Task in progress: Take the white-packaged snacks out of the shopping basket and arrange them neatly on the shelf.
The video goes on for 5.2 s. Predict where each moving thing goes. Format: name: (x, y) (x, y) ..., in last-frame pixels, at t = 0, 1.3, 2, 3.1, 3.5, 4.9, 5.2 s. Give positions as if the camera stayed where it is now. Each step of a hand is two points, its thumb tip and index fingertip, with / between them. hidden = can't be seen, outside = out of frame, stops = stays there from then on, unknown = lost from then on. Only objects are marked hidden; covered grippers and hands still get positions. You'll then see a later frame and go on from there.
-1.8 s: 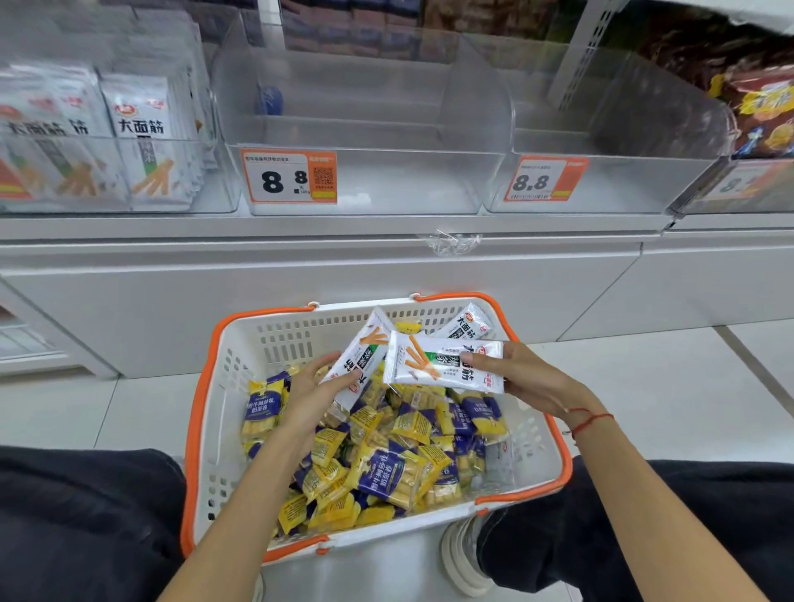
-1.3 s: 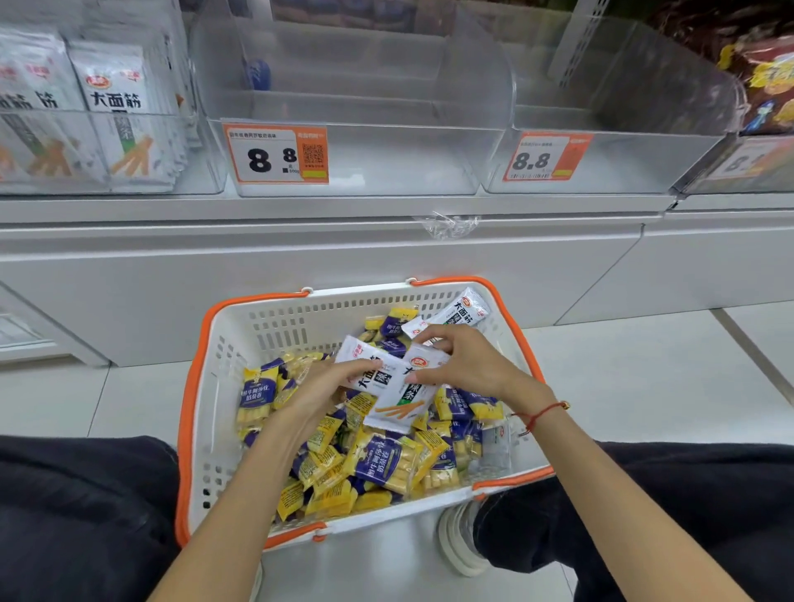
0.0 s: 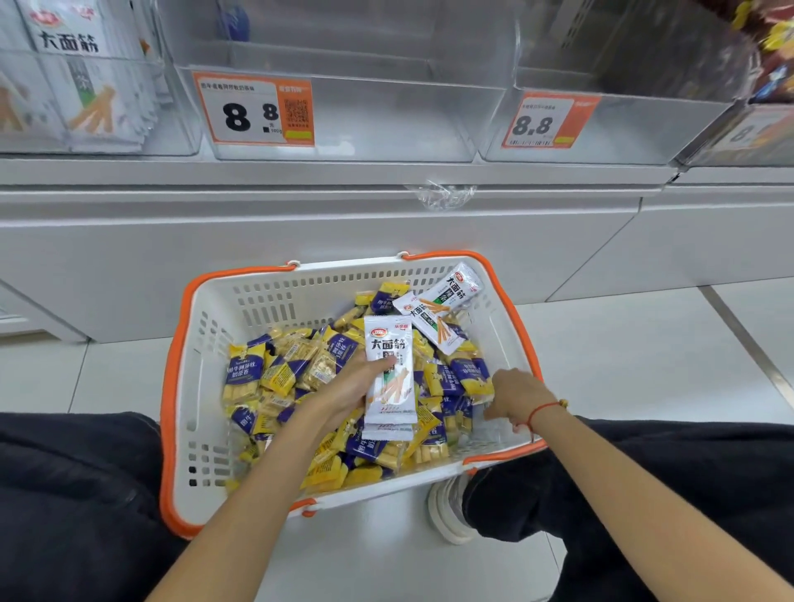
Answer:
white snack packet: (388, 429) (360, 417) (228, 159) hidden hidden hidden hidden
white snack packet: (390, 369) (351, 362) (235, 152) hidden hidden hidden hidden
white snack packet: hidden (407, 349) (293, 212) (80, 48) (93, 63) (67, 31) (45, 62)
left hand: (395, 357)/(396, 351) (347, 356)/(355, 350) (253, 190)/(290, 192) outside (23, 11)/outside outside (214, 117)/(228, 100)
right hand: (485, 412)/(497, 398) (407, 346)/(418, 332) (277, 190)/(293, 157) (33, 12)/outside (66, 21)/outside outside (294, 162)/(282, 160)

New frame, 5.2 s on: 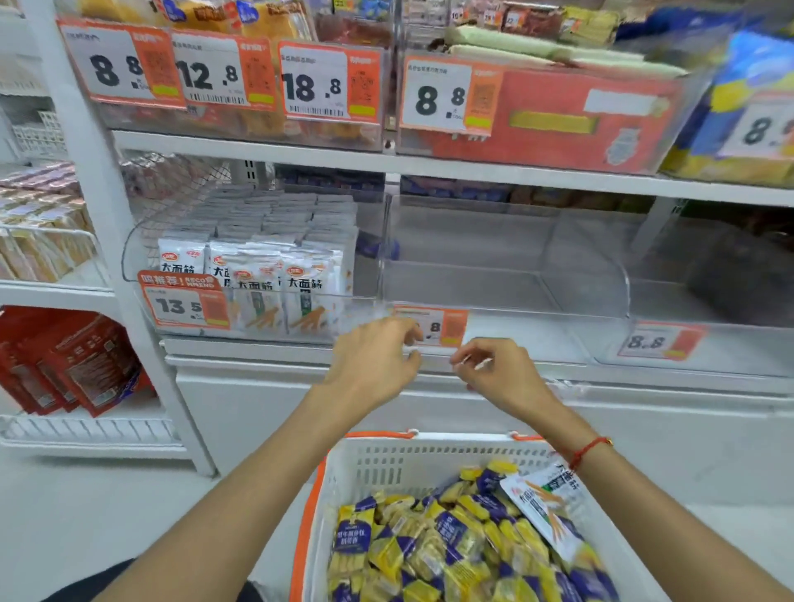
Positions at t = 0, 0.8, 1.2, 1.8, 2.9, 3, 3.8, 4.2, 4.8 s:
white snack packet: (541, 515) (541, 515) (524, 498) (466, 514) (415, 482) (399, 461) (85, 240) (79, 246) (93, 247)
white snack packet: (557, 484) (557, 484) (553, 482) (525, 500) (415, 446) (397, 425) (138, 250) (136, 251) (143, 251)
white snack packet: hidden hidden hidden hidden (457, 390) (438, 366) (243, 217) (209, 242) (216, 274)
left hand: (415, 342)/(421, 328) (531, 530)/(531, 538) (535, 504)/(526, 520) (458, 512)/(459, 507) (423, 401)/(443, 424) (397, 376)/(420, 403) (114, 265)/(114, 261) (117, 264)/(125, 260) (133, 263)/(149, 253)
right hand: (458, 369)/(451, 369) (580, 536)/(583, 528) (533, 497)/(538, 503) (541, 516)/(552, 513) (464, 406)/(450, 404) (447, 381)/(436, 379) (241, 237)/(255, 212) (223, 268)/(236, 248) (209, 264)/(214, 256)

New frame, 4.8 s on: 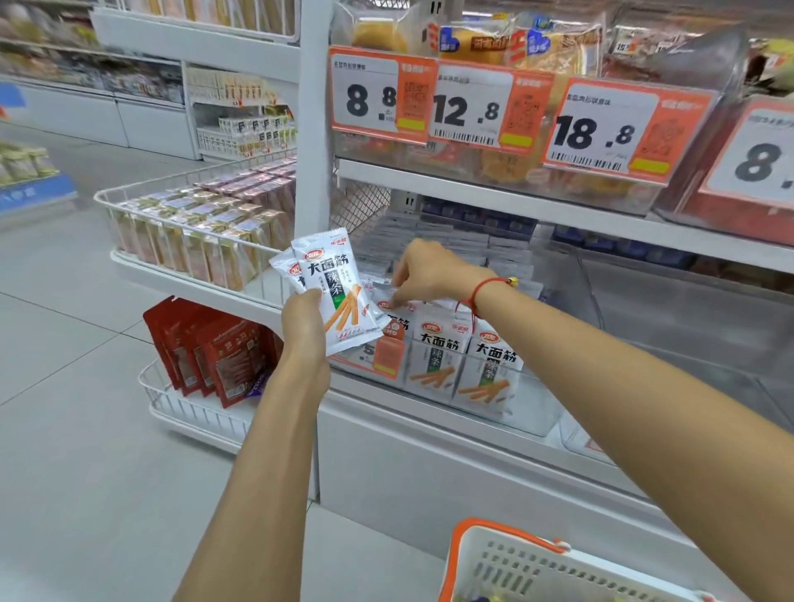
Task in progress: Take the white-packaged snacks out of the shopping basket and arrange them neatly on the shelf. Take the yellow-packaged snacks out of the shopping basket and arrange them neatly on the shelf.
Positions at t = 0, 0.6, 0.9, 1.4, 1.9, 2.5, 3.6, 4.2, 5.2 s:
white snack packet: (290, 273) (311, 255) (304, 252) (314, 256) (339, 229) (352, 297) hidden hidden hidden
white snack packet: (336, 285) (378, 256) (403, 255) (391, 310) (391, 317) (391, 317) hidden hidden hidden
left hand: (320, 294)/(337, 286) (313, 259)/(316, 244) (298, 254)/(301, 235) (308, 255)/(310, 240) (333, 230)/(335, 224) (346, 263)/(346, 255) (474, 381)/(480, 373) outside outside
right hand: (388, 305)/(393, 296) (378, 234)/(381, 219) (402, 252)/(418, 253) (398, 291)/(396, 285) (384, 245)/(382, 234) (365, 278)/(362, 269) (554, 426)/(535, 422) outside outside

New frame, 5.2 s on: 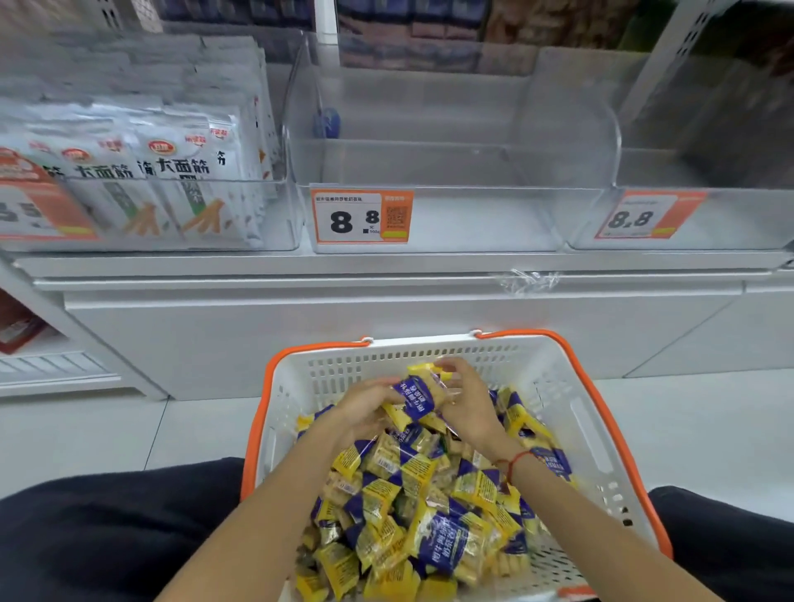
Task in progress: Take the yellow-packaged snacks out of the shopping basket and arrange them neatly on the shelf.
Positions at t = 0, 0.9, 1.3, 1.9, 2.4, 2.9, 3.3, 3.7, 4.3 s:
yellow and blue snack packet: (416, 396) (346, 397) (356, 407) (386, 413) (401, 435) hidden hidden hidden hidden
yellow and blue snack packet: hidden hidden (423, 395) (411, 399) (419, 462) (415, 437) (359, 414) (353, 410) (377, 398)
yellow and blue snack packet: hidden hidden hidden hidden hidden hidden (408, 437) (402, 436) (401, 386)
left hand: (403, 400)/(408, 384) (342, 393)/(347, 393) (356, 403)/(363, 404) (385, 398)/(403, 398) (406, 405)/(414, 436) (407, 438)/(425, 437) (367, 414)/(374, 416) (345, 407)/(349, 405) (383, 401)/(388, 393)
right hand: (433, 395)/(431, 365) (405, 463)/(405, 443) (425, 393)/(433, 382) (416, 405)/(424, 365) (429, 447)/(415, 416) (404, 412)/(419, 398) (420, 378)/(423, 397) (406, 450)/(424, 420) (409, 390)/(416, 365)

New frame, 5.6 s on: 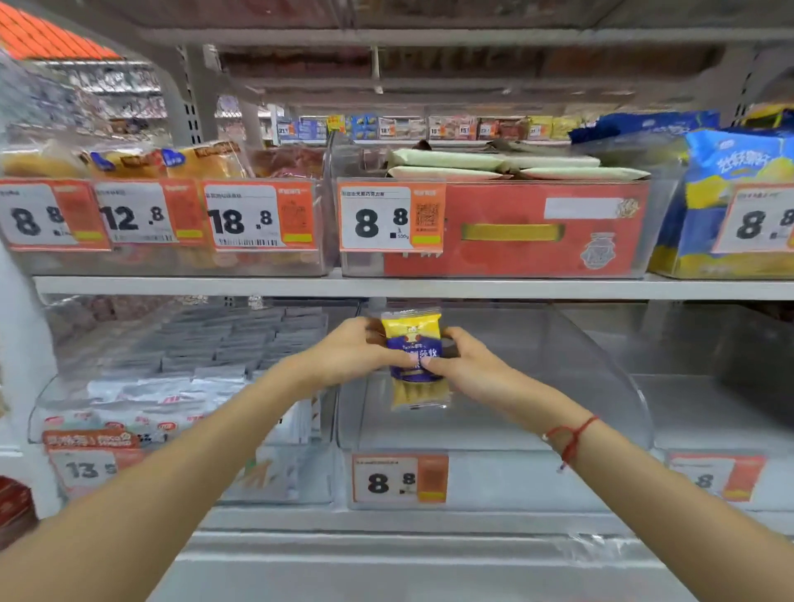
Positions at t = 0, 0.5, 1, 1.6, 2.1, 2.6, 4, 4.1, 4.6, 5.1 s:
yellow and blue snack packet: (416, 357) (388, 358) stops
left hand: (418, 361)/(405, 347) (385, 361)/(371, 320) (372, 345)/(377, 341) (380, 338)/(376, 339) (389, 361)/(392, 359) (394, 539)/(408, 534) outside outside outside outside
right hand: (420, 359)/(423, 338) (390, 371)/(393, 358) (388, 366)/(400, 351) (387, 372)/(398, 359) (413, 381)/(412, 387) (466, 572)/(460, 581) outside outside outside outside

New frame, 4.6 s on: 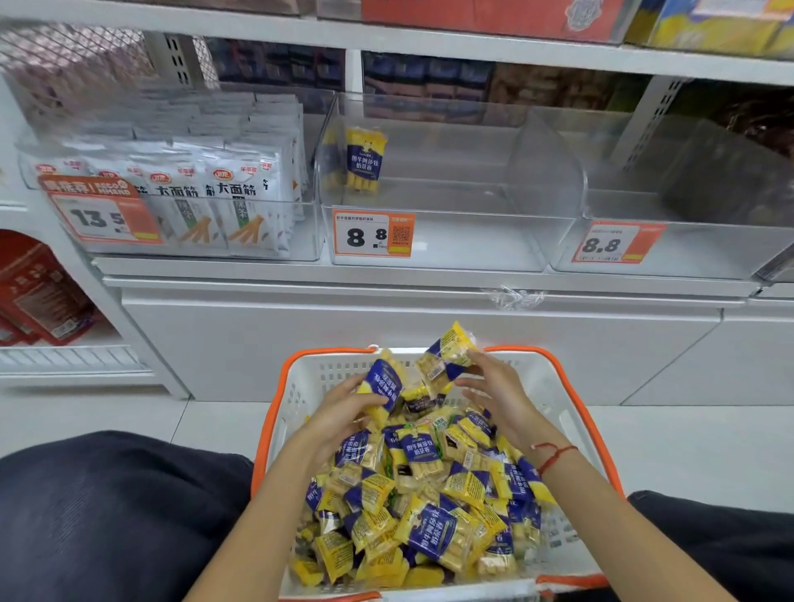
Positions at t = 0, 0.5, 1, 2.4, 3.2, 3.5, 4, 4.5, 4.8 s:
yellow and blue snack packet: (444, 357) (450, 374) (396, 389) (354, 406) (380, 362) (389, 296) hidden hidden hidden
yellow and blue snack packet: (419, 451) (419, 451) (419, 451) (410, 446) (399, 363) (416, 296) (408, 162) (386, 144) (370, 160)
left hand: (389, 402)/(385, 380) (377, 368)/(387, 378) (377, 383)/(403, 383) (346, 403)/(358, 403) (383, 341)/(412, 348) (400, 296)/(416, 299) (403, 172)/(402, 159) (386, 169)/(365, 152) (361, 164)/(360, 128)
right hand: (469, 351)/(463, 353) (461, 332)/(470, 376) (403, 387)/(396, 370) (420, 463)/(423, 435) (395, 359)/(410, 341) (421, 287)/(412, 283) (410, 173)/(411, 165) (381, 160)/(374, 149) (359, 175)/(371, 171)

